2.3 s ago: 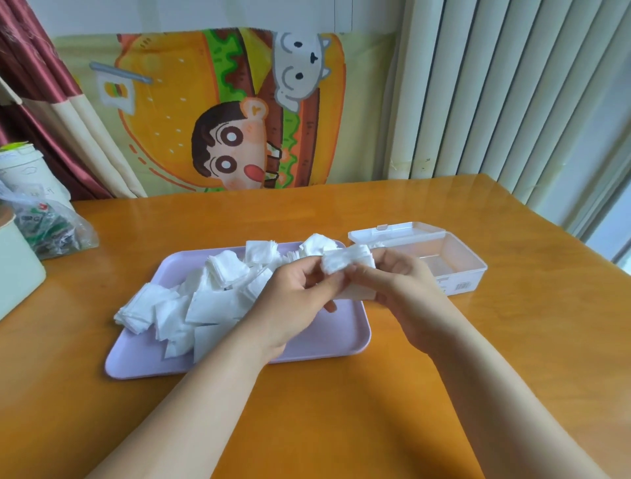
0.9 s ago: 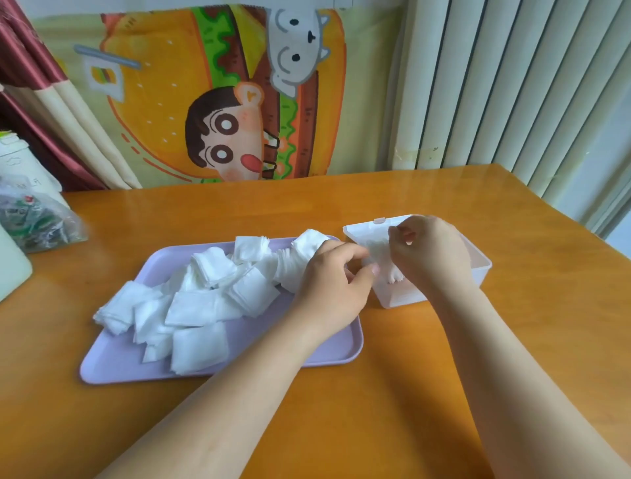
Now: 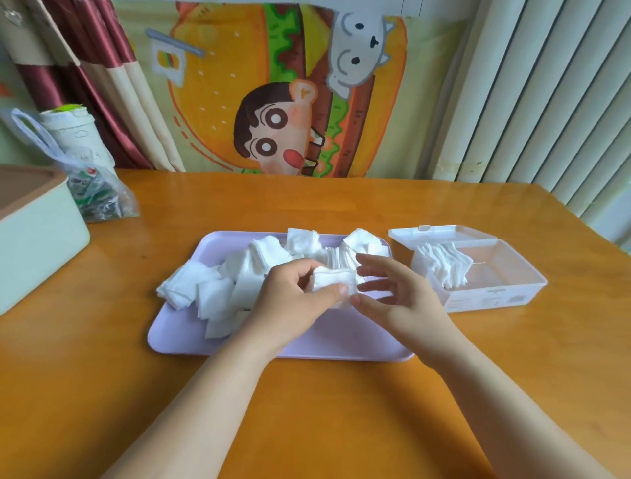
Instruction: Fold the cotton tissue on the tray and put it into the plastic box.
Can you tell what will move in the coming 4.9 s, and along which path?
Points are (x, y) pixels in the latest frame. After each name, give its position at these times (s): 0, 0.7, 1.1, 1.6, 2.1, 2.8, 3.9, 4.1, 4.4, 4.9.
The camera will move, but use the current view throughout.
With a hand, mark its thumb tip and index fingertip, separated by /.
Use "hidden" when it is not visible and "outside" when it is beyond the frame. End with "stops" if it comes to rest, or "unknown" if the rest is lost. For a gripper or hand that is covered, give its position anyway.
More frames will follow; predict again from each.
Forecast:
stack of white cotton pads: (333, 283) (361, 291) (357, 292) (360, 292) (353, 293) (352, 294) (357, 298) (356, 298) (360, 303) (354, 306)
left hand: (344, 286)/(331, 288) (342, 300)/(345, 270) (340, 287)/(343, 268) (339, 286)/(335, 267) (341, 291)/(344, 270) (339, 295)/(343, 267) (349, 295)/(345, 281) (348, 292)/(344, 282) (352, 291)/(346, 267) (350, 295)/(353, 283)
right hand: (354, 296)/(356, 259) (375, 281)/(373, 284) (368, 286)/(375, 290) (374, 289)/(388, 294) (367, 290)/(375, 295) (361, 289)/(364, 273) (372, 285)/(360, 282) (371, 283)/(358, 283) (362, 300)/(353, 287) (361, 293)/(353, 280)

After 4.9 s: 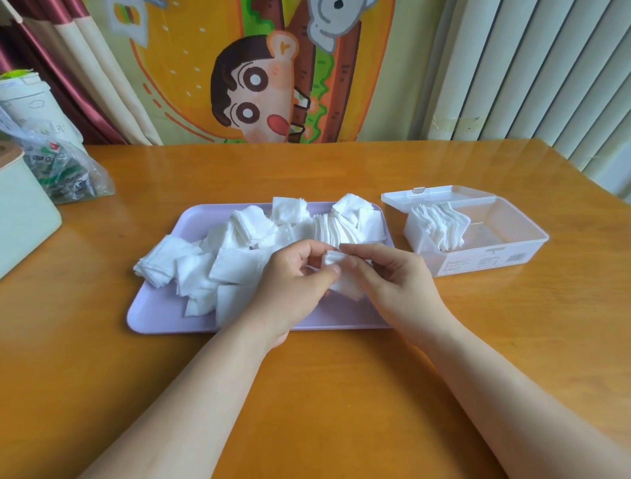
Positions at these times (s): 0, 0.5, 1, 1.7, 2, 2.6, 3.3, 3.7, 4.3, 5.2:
stack of white cotton pads: (344, 274) (344, 262) (371, 254) (387, 250) (381, 249) (372, 256) (376, 254) (380, 251) (378, 251) (359, 261)
thin bunch of white cotton pads: hidden hidden (373, 222) (362, 217) (352, 219) (368, 258) hidden hidden hidden hidden
thin bunch of white cotton pads: hidden hidden hidden hidden hidden (342, 228) (342, 228) (341, 240) (350, 261) (356, 267)
left hand: (340, 263)/(342, 250) (330, 257)/(344, 236) (330, 255)/(344, 243) (353, 225)/(360, 226) (342, 214)/(339, 208) (357, 259)/(352, 254) (339, 242)/(339, 241) (333, 227)/(337, 208) (340, 258)/(347, 234) (351, 263)/(348, 262)
right hand: (351, 260)/(343, 247) (357, 253)/(359, 237) (382, 251)/(387, 222) (399, 251)/(410, 219) (392, 245)/(396, 230) (386, 260)/(381, 244) (387, 252)/(387, 235) (392, 248)/(392, 230) (380, 253)/(385, 239) (369, 263)/(362, 248)

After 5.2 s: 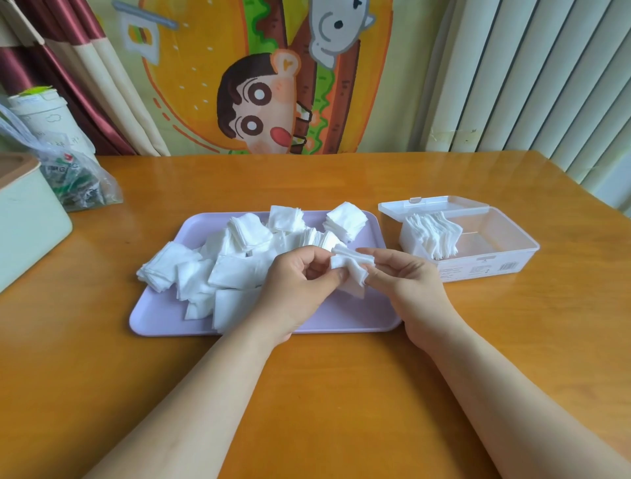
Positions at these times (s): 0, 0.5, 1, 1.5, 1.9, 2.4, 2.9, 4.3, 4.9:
stack of white cotton pads: (353, 268) (353, 269) (357, 266) (368, 260) (374, 260) (362, 262) (352, 272) (361, 243) (489, 206)
thin bunch of white cotton pads: (332, 242) (332, 242) (332, 242) (340, 246) (322, 249) (351, 273) (350, 278) hidden hidden
left hand: (345, 269)/(342, 269) (346, 274)/(339, 253) (320, 265)/(330, 250) (337, 248)/(324, 241) (319, 257)/(318, 243) (342, 276)/(339, 261) (342, 276)/(343, 271) (352, 247)/(350, 229) (428, 222)/(427, 204)
right hand: (363, 270)/(357, 255) (361, 278)/(356, 248) (368, 262)/(361, 242) (381, 257)/(375, 239) (381, 254)/(387, 229) (366, 268)/(374, 243) (368, 278)/(360, 257) (363, 246)/(357, 242) (491, 209)/(500, 222)

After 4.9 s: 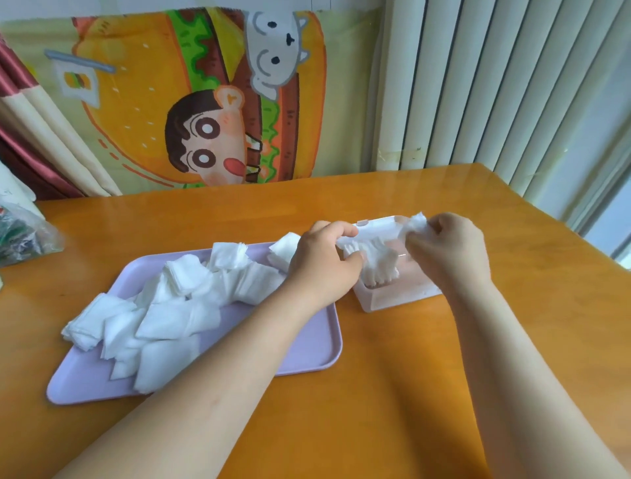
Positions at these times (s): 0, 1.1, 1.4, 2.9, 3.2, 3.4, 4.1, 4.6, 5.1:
stack of white cotton pads: (415, 231) (395, 252) (390, 258) stops
stack of white cotton pads: (259, 283) (277, 285) (269, 287) (277, 290) (292, 280) (297, 274) (302, 268) (271, 290) (262, 290)
loose bunch of white cotton pads: hidden hidden hidden hidden (262, 281) (267, 292) (256, 296) (254, 285) (259, 290)
left hand: (361, 251)/(359, 232) (286, 285)/(289, 277) (272, 298)/(262, 285) (266, 293)/(267, 275) (261, 304)/(260, 286) (269, 301)/(267, 296) (254, 303)/(255, 287) (257, 293)/(253, 275) (262, 295)/(258, 279)
right hand: (419, 232)/(428, 245) (360, 226)/(352, 220) (291, 287)/(277, 275) (274, 278)/(281, 297) (297, 271)/(309, 291) (301, 267)/(309, 287) (311, 267)/(308, 267) (293, 279)/(274, 281) (281, 280)/(269, 286)

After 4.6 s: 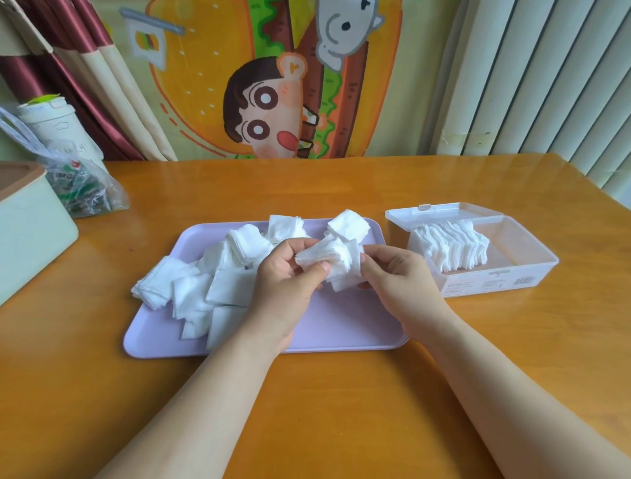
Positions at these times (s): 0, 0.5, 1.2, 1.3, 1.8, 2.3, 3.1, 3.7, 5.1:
stack of white cotton pads: (342, 265) (333, 263) (345, 268) (344, 267) (343, 264) (334, 264) (380, 227) (507, 219) (495, 242)
left hand: (328, 265)/(323, 247) (330, 268)/(328, 252) (345, 276)/(332, 256) (344, 274)/(328, 254) (353, 276)/(337, 271) (346, 277)/(334, 261) (373, 222)/(366, 223) (454, 251)/(459, 241) (355, 253)/(359, 263)
right hand: (363, 256)/(344, 256) (353, 255)/(340, 260) (364, 262)/(355, 265) (361, 255)/(354, 268) (361, 272)/(350, 243) (360, 287)/(347, 241) (379, 231)/(382, 242) (524, 229)/(521, 217) (388, 233)/(373, 228)

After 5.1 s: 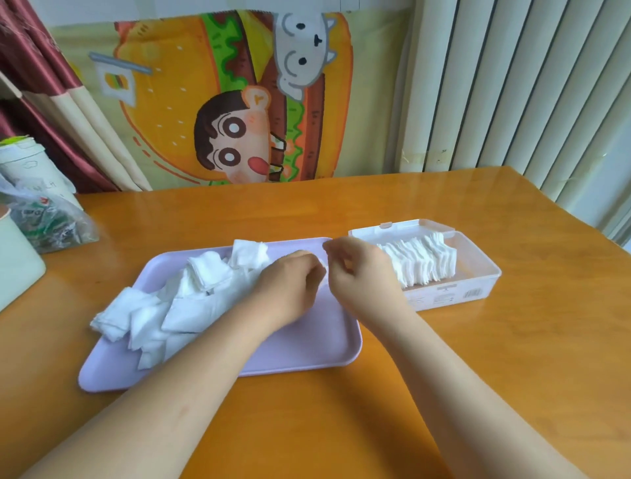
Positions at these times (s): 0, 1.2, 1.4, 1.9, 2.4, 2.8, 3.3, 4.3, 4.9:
left hand: (310, 273)/(314, 283) (295, 303)/(281, 264) (295, 299)/(277, 260) (281, 310)/(279, 262) (287, 297)/(281, 261) (274, 281)/(280, 286) (267, 273)/(275, 281) (287, 290)/(284, 276) (282, 284)/(276, 269)
right hand: (335, 254)/(322, 249) (302, 303)/(297, 271) (306, 296)/(296, 264) (299, 301)/(295, 282) (308, 298)/(302, 283) (296, 305)/(293, 276) (290, 304)/(296, 291) (315, 278)/(304, 276) (309, 280)/(295, 285)

